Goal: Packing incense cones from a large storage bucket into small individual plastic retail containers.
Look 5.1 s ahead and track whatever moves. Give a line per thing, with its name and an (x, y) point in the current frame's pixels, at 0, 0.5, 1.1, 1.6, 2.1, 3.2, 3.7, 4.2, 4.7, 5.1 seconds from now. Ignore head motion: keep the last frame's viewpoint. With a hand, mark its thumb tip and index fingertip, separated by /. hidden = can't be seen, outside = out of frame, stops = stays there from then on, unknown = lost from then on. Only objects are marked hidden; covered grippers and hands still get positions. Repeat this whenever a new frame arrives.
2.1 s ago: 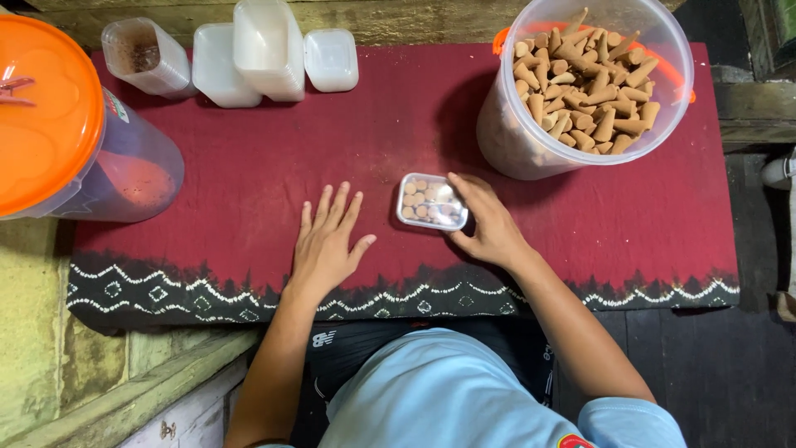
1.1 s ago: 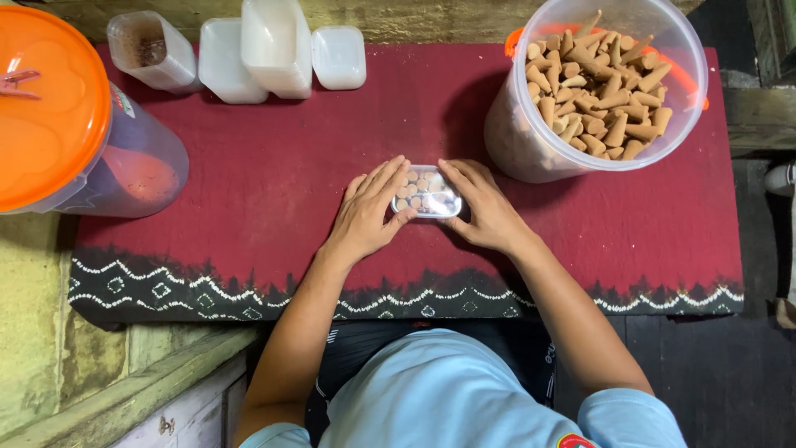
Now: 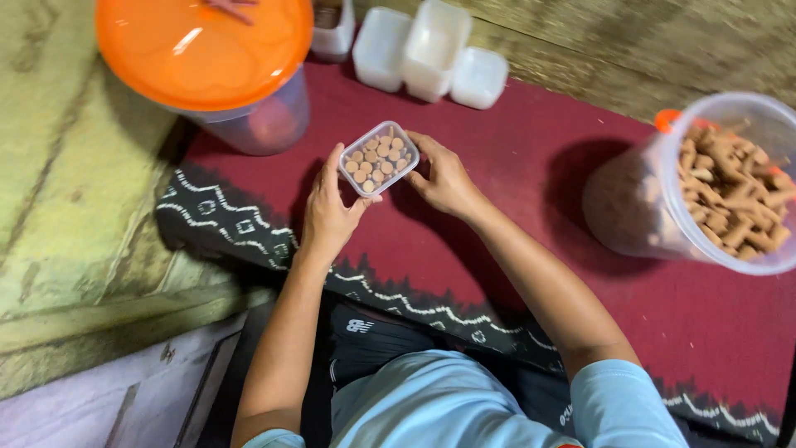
small clear container filled with cones: (378, 158) (353, 124) (354, 126) (353, 127) (355, 126) (370, 128) stops
left hand: (380, 201)/(339, 144) (356, 166)/(326, 121) (361, 172)/(328, 127) (360, 172)/(327, 126) (361, 172)/(329, 126) (382, 210)/(375, 186) (383, 209)/(376, 187) (384, 211)/(377, 191) (380, 206)/(376, 190) (400, 69)/(397, 66)
right hand: (403, 174)/(401, 133) (383, 132)/(371, 87) (382, 138)/(371, 87) (380, 137)/(373, 87) (381, 136)/(372, 89) (486, 187)/(483, 158) (489, 189)/(486, 159) (491, 191)/(486, 162) (486, 188)/(482, 159) (497, 54)/(495, 56)

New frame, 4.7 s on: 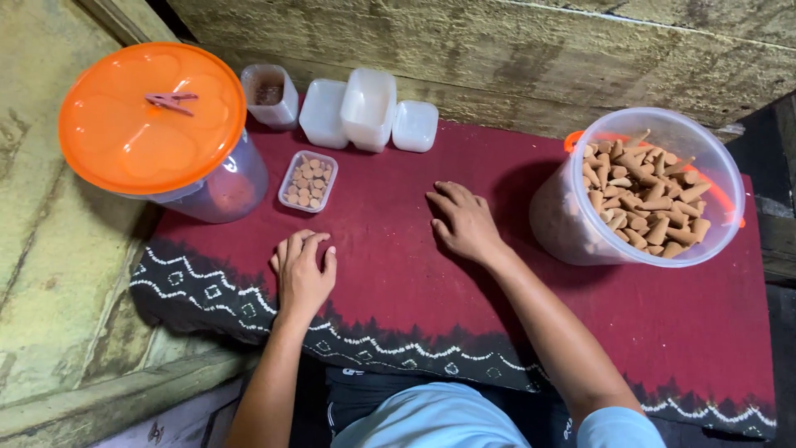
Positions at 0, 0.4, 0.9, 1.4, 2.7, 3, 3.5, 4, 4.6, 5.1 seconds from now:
small clear rectangular plastic container: (367, 100) (367, 100) (369, 101) (365, 95) (476, 261) (474, 263) (481, 228) (477, 223) (472, 213) (477, 205)
left hand: (332, 253)/(327, 239) (327, 130)/(325, 127) (346, 101)/(338, 105) (337, 98)/(333, 104) (465, 237)/(471, 236) (451, 296)/(467, 223) (452, 259)/(479, 209) (456, 243)/(467, 201) (461, 208)/(463, 199) (446, 177)/(458, 202)
right hand: (434, 223)/(427, 196) (420, 104)/(420, 105) (392, 95)/(399, 103) (384, 93)/(397, 98) (504, 277)/(506, 241) (499, 278)/(499, 246) (520, 224)/(499, 209) (483, 255)/(496, 228) (511, 208)/(497, 195) (479, 218)/(490, 188)

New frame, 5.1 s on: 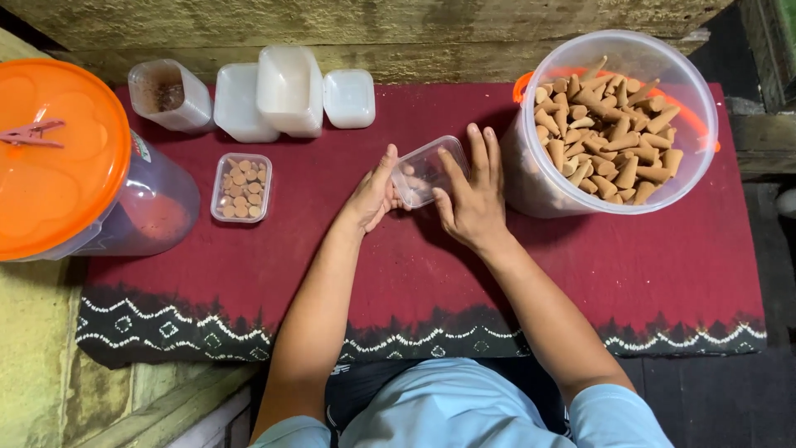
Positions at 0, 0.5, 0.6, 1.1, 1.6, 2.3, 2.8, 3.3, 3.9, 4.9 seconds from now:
left hand: (390, 147)/(412, 170) (408, 161)/(423, 161) (412, 161)/(428, 161) (406, 159)/(421, 159) (401, 160)/(410, 172) (397, 151)/(407, 172) (371, 141)/(391, 147) (426, 178)/(421, 138) (424, 177)/(421, 145) (457, 204)/(453, 164)
right hand: (432, 187)/(438, 151) (412, 203)/(424, 161) (403, 215)/(407, 174) (414, 203)/(412, 185) (430, 186)/(435, 153) (414, 214)/(415, 205) (436, 200)/(460, 138) (434, 188)/(464, 148) (434, 187)/(464, 150) (430, 198)/(454, 156)

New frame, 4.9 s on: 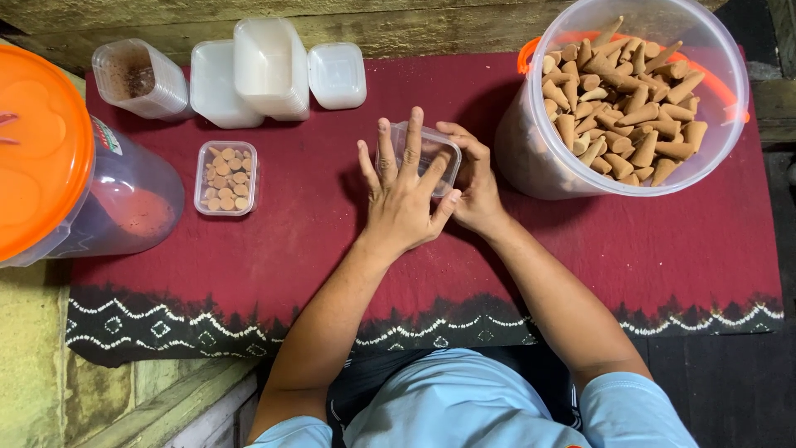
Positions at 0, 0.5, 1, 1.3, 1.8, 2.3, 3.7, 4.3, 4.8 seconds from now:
small clear rectangular plastic container: (420, 159) (430, 152) (434, 150) (435, 150) (426, 207) (430, 222) (443, 217) (441, 244) (429, 223)
left hand: (458, 191)/(453, 148) (436, 178)/(412, 168) (416, 172)/(411, 123) (422, 190)/(404, 109) (400, 241)/(396, 172) (404, 247)/(402, 193) (417, 249)/(412, 216) (425, 266)/(425, 209) (420, 248)/(404, 198)
right hand: (429, 186)/(454, 140) (434, 178)/(466, 128) (439, 176)/(470, 126) (437, 181)/(465, 125) (451, 235)/(454, 164) (449, 237)/(458, 187) (469, 206)/(463, 180) (471, 206)/(450, 204) (451, 243)/(450, 189)

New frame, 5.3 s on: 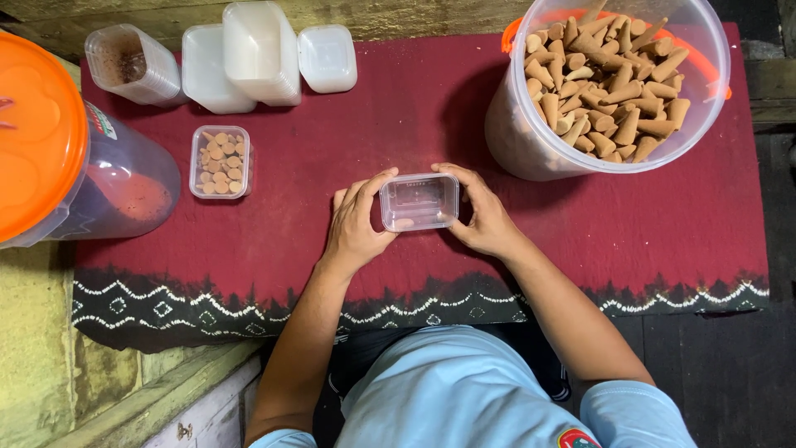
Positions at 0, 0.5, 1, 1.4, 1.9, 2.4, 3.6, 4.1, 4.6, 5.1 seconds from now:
left hand: (406, 225)/(392, 176) (402, 229)/(387, 182) (392, 154)/(410, 123) (609, 109)/(627, 85) (636, 86)/(621, 86) (393, 157)/(402, 146) (391, 194)/(389, 190) (390, 198)/(389, 190) (389, 198)/(388, 191) (385, 193)/(384, 189)
right hand: (440, 218)/(440, 169) (441, 222)/(439, 173) (573, 216)/(575, 214) (751, 25)/outside (714, 17)/(694, 15) (665, 32)/(666, 14) (429, 205)/(429, 199) (409, 192)/(416, 190) stops

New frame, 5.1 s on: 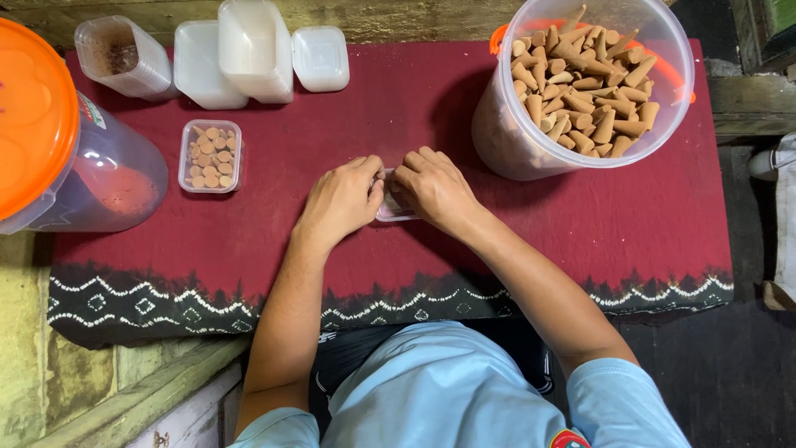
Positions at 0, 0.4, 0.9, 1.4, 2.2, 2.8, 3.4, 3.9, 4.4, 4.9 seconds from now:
tan incense cone: hidden hidden hidden hidden hidden (570, 33) (565, 30) (567, 34) (556, 13) (401, 154)
tan incense cone: hidden hidden hidden hidden hidden hidden hidden hidden (608, 39) (495, 166)
left hand: (377, 186)/(376, 182) (356, 172)/(360, 169) (410, 122)/(403, 133) (547, 85)/(554, 87) (556, 27)/(560, 22) (562, 28)/(567, 28) (560, 28)/(576, 11) (559, 27)/(574, 12) (542, 17)/outside (401, 152)/(400, 144)
right hand: (399, 186)/(406, 185) (433, 193)/(442, 196) (653, 157)/(654, 172) (634, 39)/(624, 40) (633, 41)/(627, 40) (569, 69)/(548, 49) (551, 71)/(553, 49) (563, 88)/(575, 75) (603, 45)/(604, 25) (497, 167)/(492, 157)

